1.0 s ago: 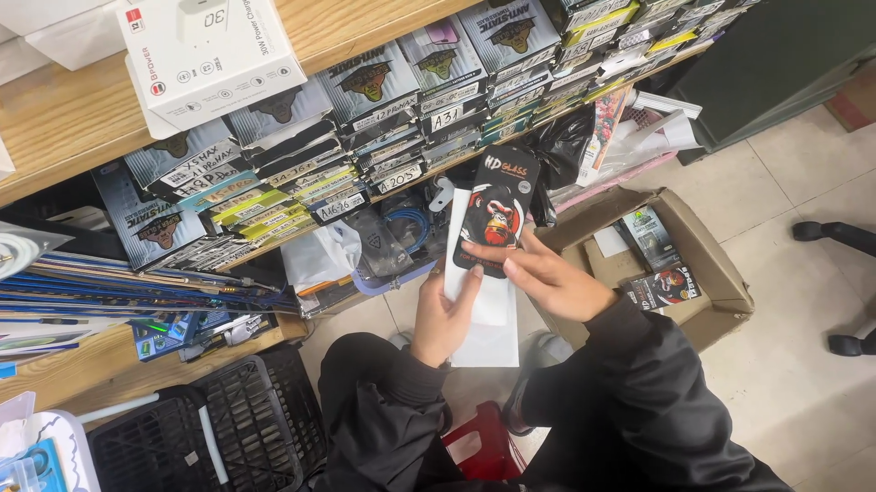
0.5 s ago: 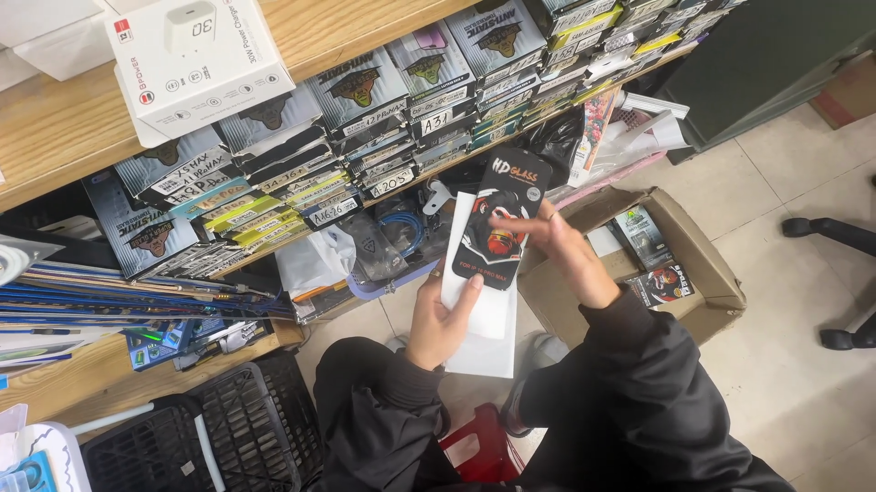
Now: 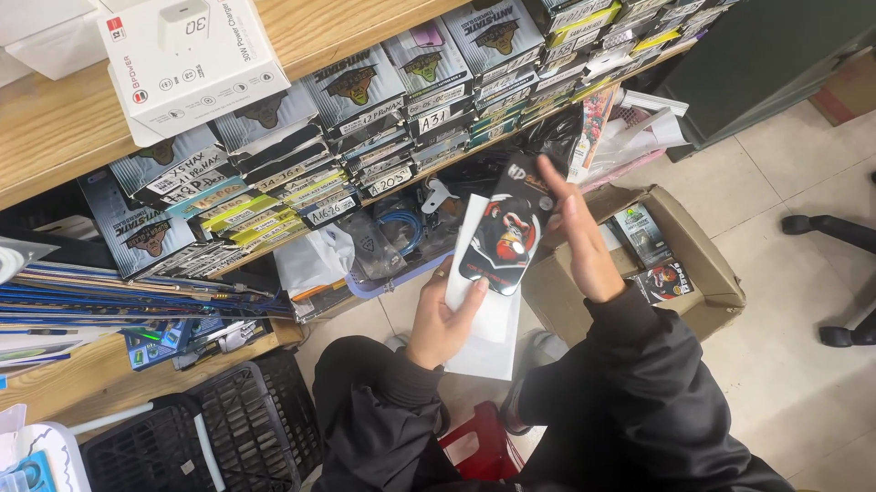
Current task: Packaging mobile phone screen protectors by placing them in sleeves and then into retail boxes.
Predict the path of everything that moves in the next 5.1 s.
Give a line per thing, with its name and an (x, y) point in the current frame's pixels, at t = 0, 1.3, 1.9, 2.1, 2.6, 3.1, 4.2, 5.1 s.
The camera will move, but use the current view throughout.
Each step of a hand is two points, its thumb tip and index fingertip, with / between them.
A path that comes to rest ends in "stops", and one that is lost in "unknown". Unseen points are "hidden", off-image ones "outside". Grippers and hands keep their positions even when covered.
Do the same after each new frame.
black HD Glass screen protector: (509, 225) (493, 215) (518, 229) (504, 222) (496, 216) (524, 228) (503, 215) (474, 205)
white paper sleeves: (485, 320) (479, 311) (490, 319) (485, 316) (481, 315) (491, 319) (483, 312) (472, 306)
left hand: (489, 280)/(491, 284) (473, 271)/(475, 273) (497, 283)/(495, 295) (487, 276)/(486, 284) (480, 273)/(480, 275) (500, 284)/(500, 288) (484, 275)/(484, 270) (462, 263)/(466, 265)
right hand: (571, 202)/(545, 161) (565, 208)/(511, 200) (563, 210)/(523, 174) (523, 237)/(481, 215) (505, 257)/(459, 266) (596, 191)/(554, 152) (570, 215)/(504, 223) (528, 254)/(478, 266)

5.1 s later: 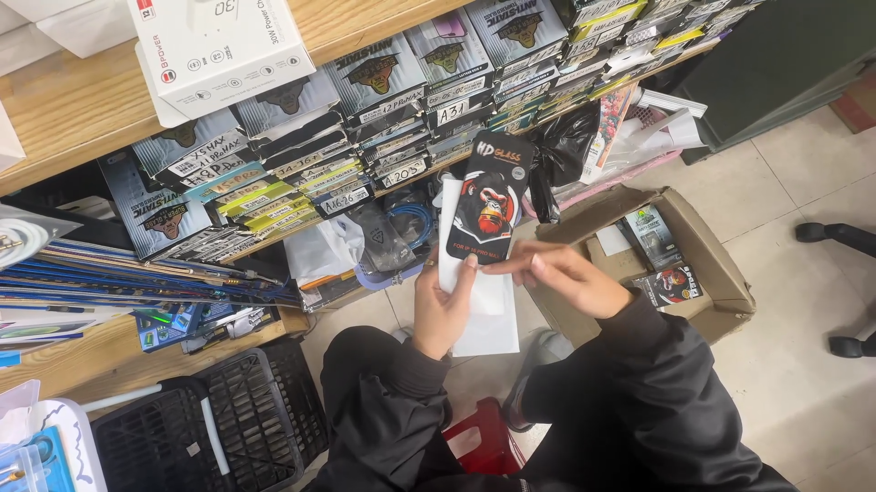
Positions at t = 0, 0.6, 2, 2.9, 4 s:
black HD Glass screen protector: (490, 200) (540, 200) (547, 199) (535, 226) hidden
white paper sleeves: (483, 301) (499, 296) (501, 311) (495, 316) (490, 309)
left hand: (475, 258)/(478, 260) (491, 262)/(496, 265) (504, 264)/(501, 263) (507, 269)/(501, 273) (492, 260)/(487, 267)
right hand: (544, 250)/(492, 261) (540, 218)/(530, 218) (530, 228)/(533, 215) (565, 207)/(574, 175) (514, 251)/(505, 248)

